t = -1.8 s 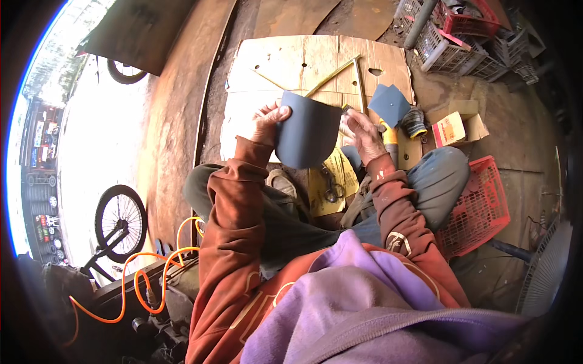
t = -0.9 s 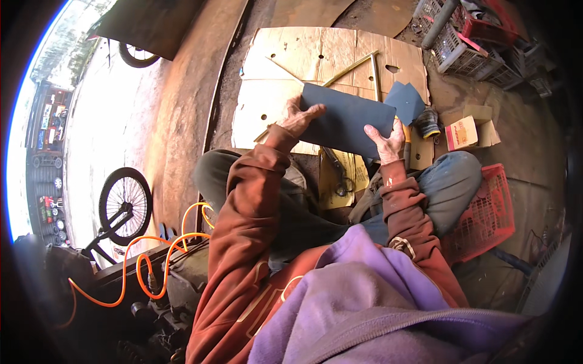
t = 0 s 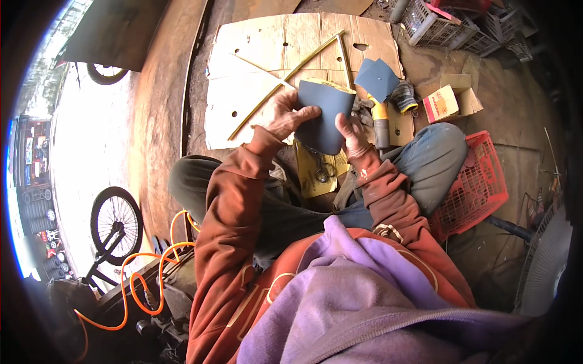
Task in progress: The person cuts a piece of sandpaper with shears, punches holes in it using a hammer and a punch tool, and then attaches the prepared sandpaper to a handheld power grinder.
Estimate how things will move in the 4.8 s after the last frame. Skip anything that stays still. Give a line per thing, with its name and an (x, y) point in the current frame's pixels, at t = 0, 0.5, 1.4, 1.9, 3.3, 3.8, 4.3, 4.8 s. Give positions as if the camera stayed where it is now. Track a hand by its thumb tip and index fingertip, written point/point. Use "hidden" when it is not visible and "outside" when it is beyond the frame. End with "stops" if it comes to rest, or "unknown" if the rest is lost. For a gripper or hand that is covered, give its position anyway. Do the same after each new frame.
blue-grey sandpaper sheet: (323, 116) (327, 115) (294, 77) (241, 61) (237, 62) (246, 62) (251, 64) (263, 66)
large metal shears: (322, 167) (322, 167) (322, 167) (320, 158) (309, 122) (304, 102) (303, 111) (309, 103)
left hand: (318, 110)/(317, 106) (323, 105)/(312, 86) (290, 52)/(289, 44) (241, 73)/(234, 54) (231, 55)/(231, 56) (245, 53)/(245, 50) (250, 54)/(252, 51) (262, 57)/(264, 53)
right hand: (338, 116)/(324, 111) (338, 107)/(333, 105) (313, 51)/(313, 54) (323, 181)/(331, 168) (325, 145)/(319, 160) (319, 116)/(315, 140) (299, 127)/(313, 149) (313, 112)/(317, 136)

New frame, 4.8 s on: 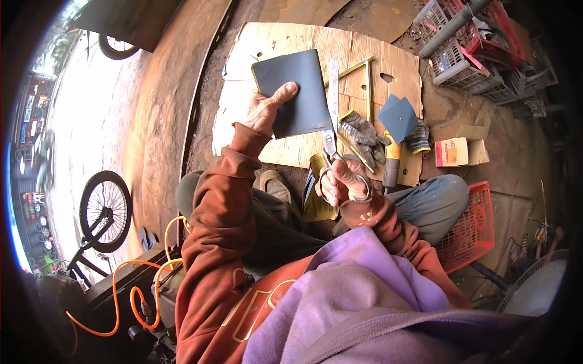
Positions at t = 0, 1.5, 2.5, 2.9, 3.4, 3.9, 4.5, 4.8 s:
blue-grey sandpaper sheet: (293, 94) (316, 108) (322, 118) (320, 127) (323, 128) (294, 141) (301, 162) (301, 162)
yellow-backed sandpaper sheets: (316, 193) (316, 193) (316, 193) (316, 193) (316, 193) (316, 193) (277, 116) (301, 105)
large metal shears: (331, 141) (343, 144) (353, 143) (353, 140) (357, 145) (377, 152) (341, 165) (343, 201)
left hand: (295, 85)/(296, 79) (310, 101)/(310, 98) (314, 111)/(307, 112) (314, 121)/(309, 120) (319, 120)/(312, 119) (299, 124)/(276, 109) (247, 104)/(244, 100) (247, 110)/(247, 98)
right hand: (339, 161)/(336, 184) (351, 148)/(340, 178) (349, 152)/(345, 178) (361, 144)/(348, 172) (359, 147)/(353, 175) (364, 160)/(374, 170) (342, 186)/(347, 173) (352, 144)/(338, 139)

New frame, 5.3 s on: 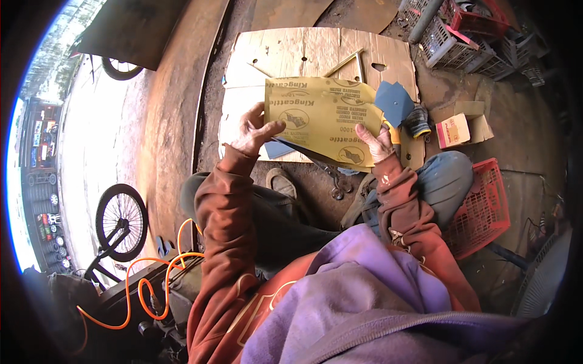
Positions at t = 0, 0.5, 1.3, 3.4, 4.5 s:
yellow-backed sandpaper sheets: (323, 120) (323, 131) (322, 135) (312, 123) (317, 129)
left hand: (283, 125)/(283, 107) (283, 124)/(278, 96) (277, 114)/(277, 105) (296, 118)/(305, 110) (313, 122)/(317, 122)
right hand: (357, 126)/(355, 116) (355, 133)/(352, 120) (373, 118)/(359, 115) (327, 155)/(322, 130) (327, 112)/(334, 109)

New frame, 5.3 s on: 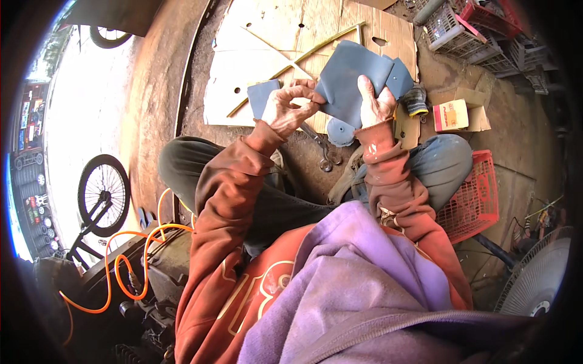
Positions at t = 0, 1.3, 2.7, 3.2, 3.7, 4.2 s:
yellow-backed sandpaper sheets: (353, 82) (316, 97) (267, 70) (256, 68) (253, 64) (242, 67)
large metal shears: (321, 147) (321, 147) (316, 138) (311, 140) (299, 139) (308, 131)
left hand: (316, 108)/(319, 100) (310, 89)/(304, 85) (259, 66)/(250, 60) (250, 66)/(238, 59) (243, 61)/(233, 54) (231, 63)/(224, 61)
right hand: (366, 76)/(360, 75) (324, 93)/(333, 94) (328, 158)/(329, 147) (327, 154)/(328, 149) (308, 158)/(310, 159) (332, 164)/(311, 170)

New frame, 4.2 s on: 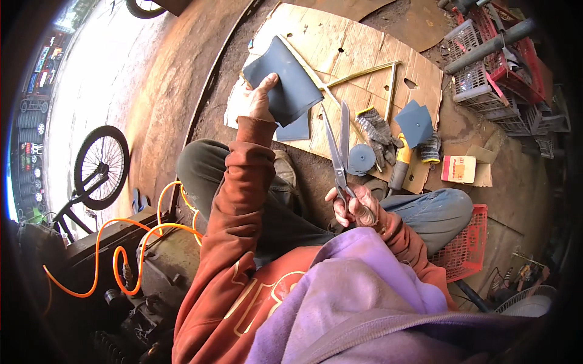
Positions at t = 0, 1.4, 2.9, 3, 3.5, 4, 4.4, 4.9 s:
yellow-backed sandpaper sheets: (283, 81) (313, 97) (322, 112) (325, 114) (324, 117) (330, 123) stops
large metal shears: (340, 166) (345, 156) (346, 160) (350, 160) (348, 160) (356, 159) (353, 161) (356, 157)
left hand: (274, 75)/(266, 69) (311, 90)/(308, 79) (317, 107)/(314, 97) (321, 109)/(319, 98) (323, 109)/(321, 107) (324, 114)/(323, 113) (334, 121)/(329, 120) (327, 118)/(323, 116)
right hand: (354, 201)/(329, 200) (369, 187)/(334, 189) (353, 177)/(335, 186) (363, 170)/(339, 179) (347, 177)/(338, 188) (361, 175)/(339, 182) (353, 176)/(341, 188) (367, 163)/(344, 175)

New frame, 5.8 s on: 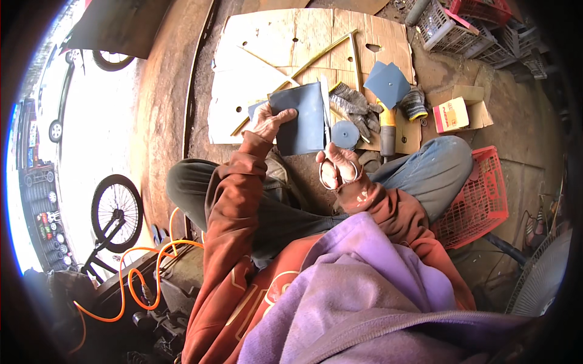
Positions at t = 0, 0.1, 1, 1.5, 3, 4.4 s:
yellow-backed sandpaper sheets: (299, 118) (300, 119) (264, 114) (308, 108) (334, 125) (331, 120)
large metal shears: (328, 136) (330, 136) (408, 122) hidden hidden hidden
left hand: (296, 112)/(294, 106) (296, 112)/(295, 106) (256, 111)/(252, 108) (295, 106)/(299, 99) (341, 122)/(340, 110) (325, 115)/(331, 112)
right hand: (332, 144)/(321, 161) (338, 139)/(324, 157) (402, 143)/(391, 147) (461, 195)/(460, 197) (328, 140)/(339, 114) (340, 131)/(345, 114)

